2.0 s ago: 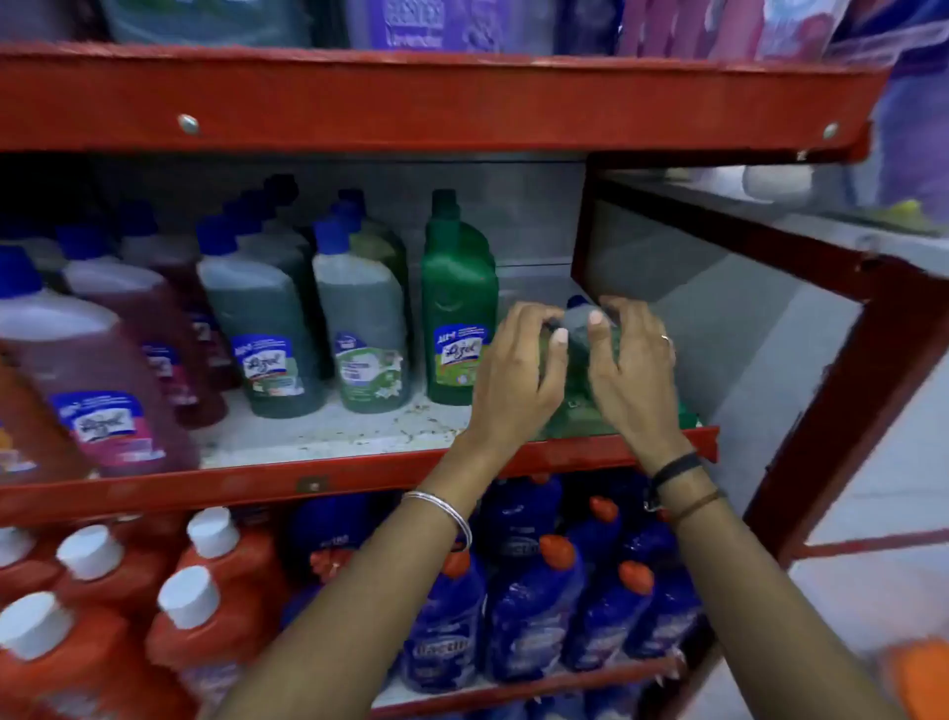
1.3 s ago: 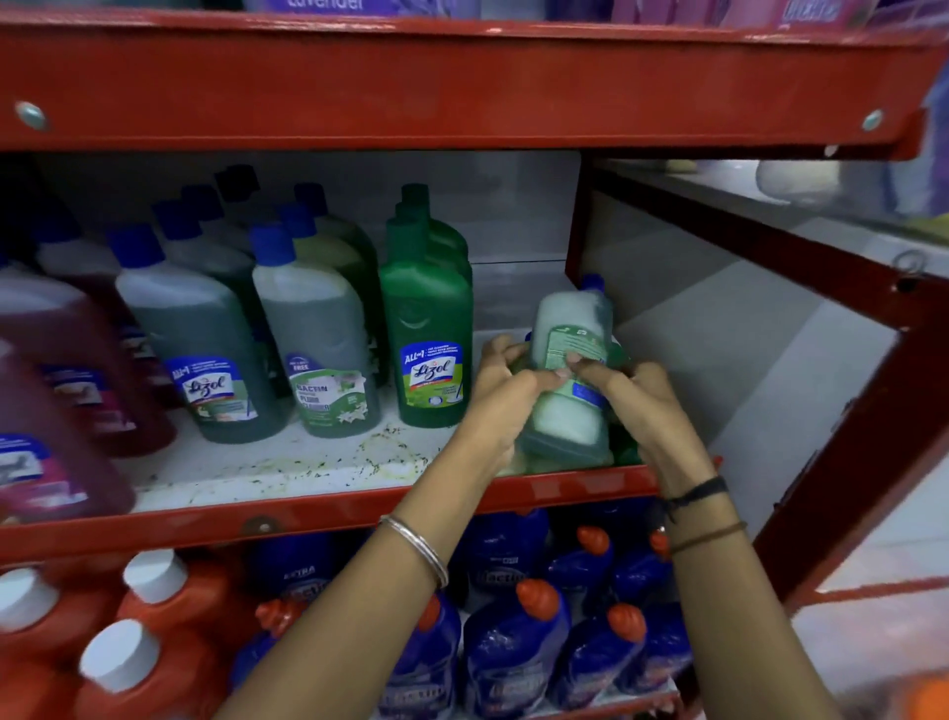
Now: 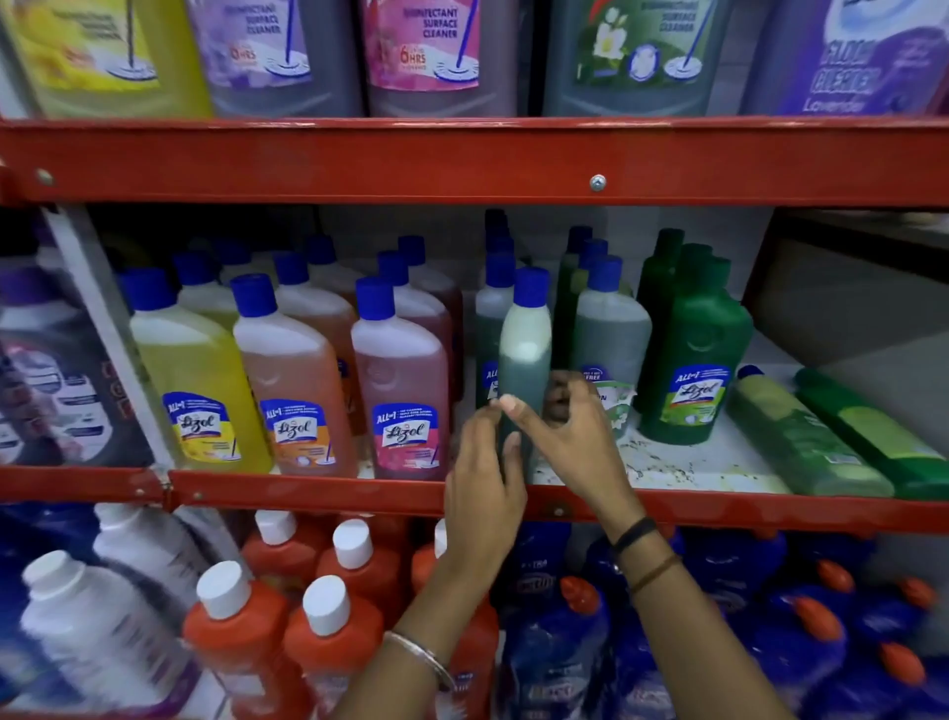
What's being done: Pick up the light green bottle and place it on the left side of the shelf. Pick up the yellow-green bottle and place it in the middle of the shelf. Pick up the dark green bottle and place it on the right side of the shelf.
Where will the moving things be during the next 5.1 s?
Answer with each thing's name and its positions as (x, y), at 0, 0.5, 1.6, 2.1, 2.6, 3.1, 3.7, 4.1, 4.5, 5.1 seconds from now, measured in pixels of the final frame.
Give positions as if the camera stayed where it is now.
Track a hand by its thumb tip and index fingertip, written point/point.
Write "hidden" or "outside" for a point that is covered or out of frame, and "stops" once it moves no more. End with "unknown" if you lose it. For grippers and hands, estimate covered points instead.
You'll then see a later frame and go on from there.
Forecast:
light green Lizol bottle with blue cap: (523, 364) (510, 374) stops
yellow-green Bactin bottle with blue cap: (801, 435) (801, 435) (809, 423) (840, 423) (705, 375) (627, 385) (614, 380) (613, 378) (618, 375) (612, 380)
left hand: (514, 435)/(508, 408) (509, 439)/(466, 384) (817, 417)/(770, 439) (857, 419)/(826, 438) (689, 440)/(668, 389) (634, 448)/(593, 418) (610, 440)/(586, 408) (610, 452)/(579, 413) (613, 464)/(588, 411) (872, 432)/(857, 420)
right hand: (499, 402)/(535, 378) (527, 396)/(524, 370) (859, 425)/(859, 437) (841, 400)/(829, 418) (709, 420)/(721, 367) (631, 409)/(646, 382) (612, 404)/(611, 384) (644, 391)/(629, 372) (658, 386)/(651, 376) (885, 424)/(906, 430)

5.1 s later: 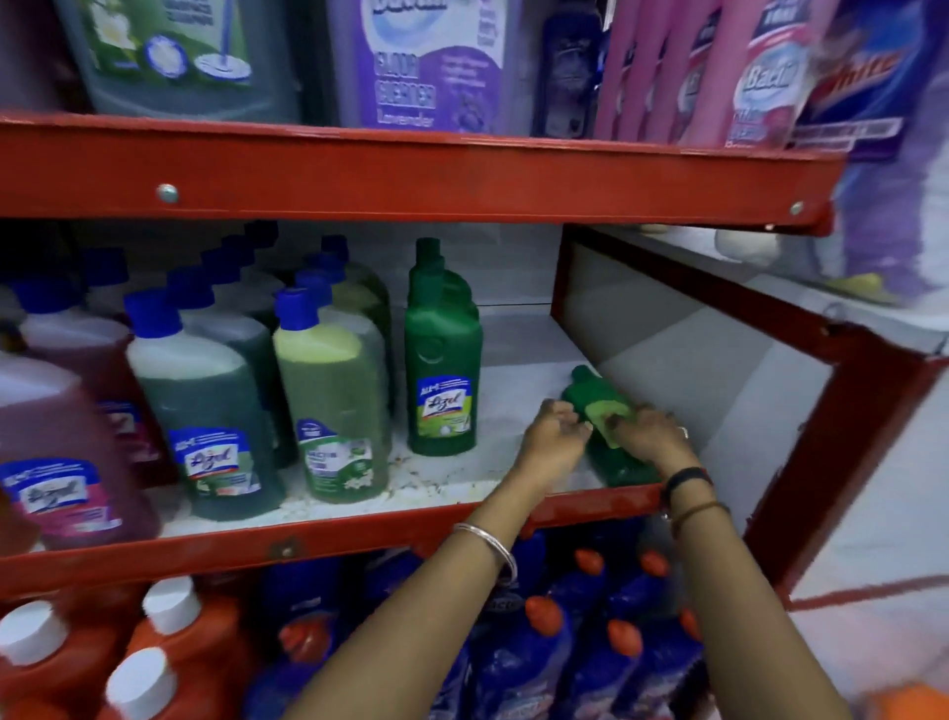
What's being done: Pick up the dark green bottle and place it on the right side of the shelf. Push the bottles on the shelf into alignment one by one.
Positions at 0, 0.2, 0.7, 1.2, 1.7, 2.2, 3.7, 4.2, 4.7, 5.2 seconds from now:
light green Lizol bottle with blue cap: (200, 413) (200, 413) (200, 413) (200, 413) (200, 413) (200, 413) (200, 413) (200, 413) (200, 413) (176, 425)
yellow-green Bactin bottle with blue cap: (332, 401) (332, 401) (332, 401) (332, 401) (332, 401) (332, 401) (323, 397) (318, 416) stops
dark green Lizol bottle with green cap: (611, 428) (609, 428) (546, 381) (445, 399) (449, 396) (439, 396) (446, 412) stops
left hand: (587, 430)/(580, 418) (607, 437)/(570, 424) (523, 432)/(523, 383) (427, 462)/(397, 397) (413, 477)/(421, 447) (441, 475)/(400, 407) (280, 439)/(275, 407) (266, 477)/(258, 429) (136, 470)/(140, 437) (55, 521)/(113, 442)
right hand: (607, 418)/(632, 421) (608, 412)/(626, 425) (542, 413)/(553, 385) (444, 444)/(474, 404) (405, 418)/(448, 404) (462, 406)/(465, 374) (332, 434)/(369, 406) (356, 438)/(373, 413) (204, 491)/(241, 449) (181, 474)/(247, 440)

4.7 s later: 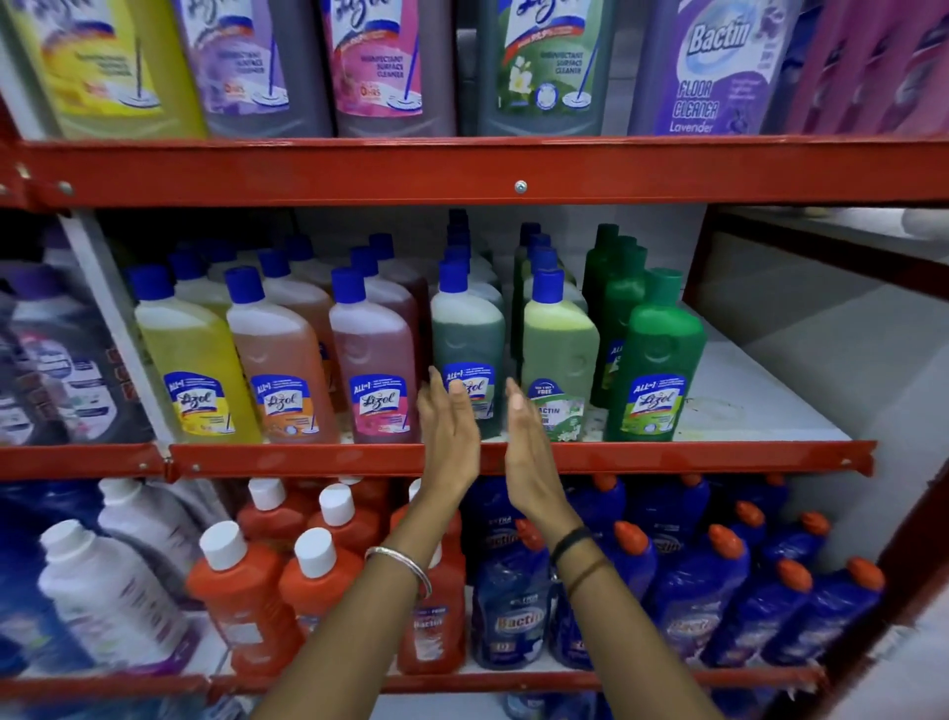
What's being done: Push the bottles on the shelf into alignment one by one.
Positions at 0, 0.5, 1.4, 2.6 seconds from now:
left hand: (457, 382)/(433, 366) (452, 399)/(429, 365) (352, 403)/(336, 371) (142, 396)/(164, 392)
right hand: (512, 397)/(506, 378) (512, 380)/(508, 372) (397, 400)/(405, 387) (191, 401)/(235, 391)

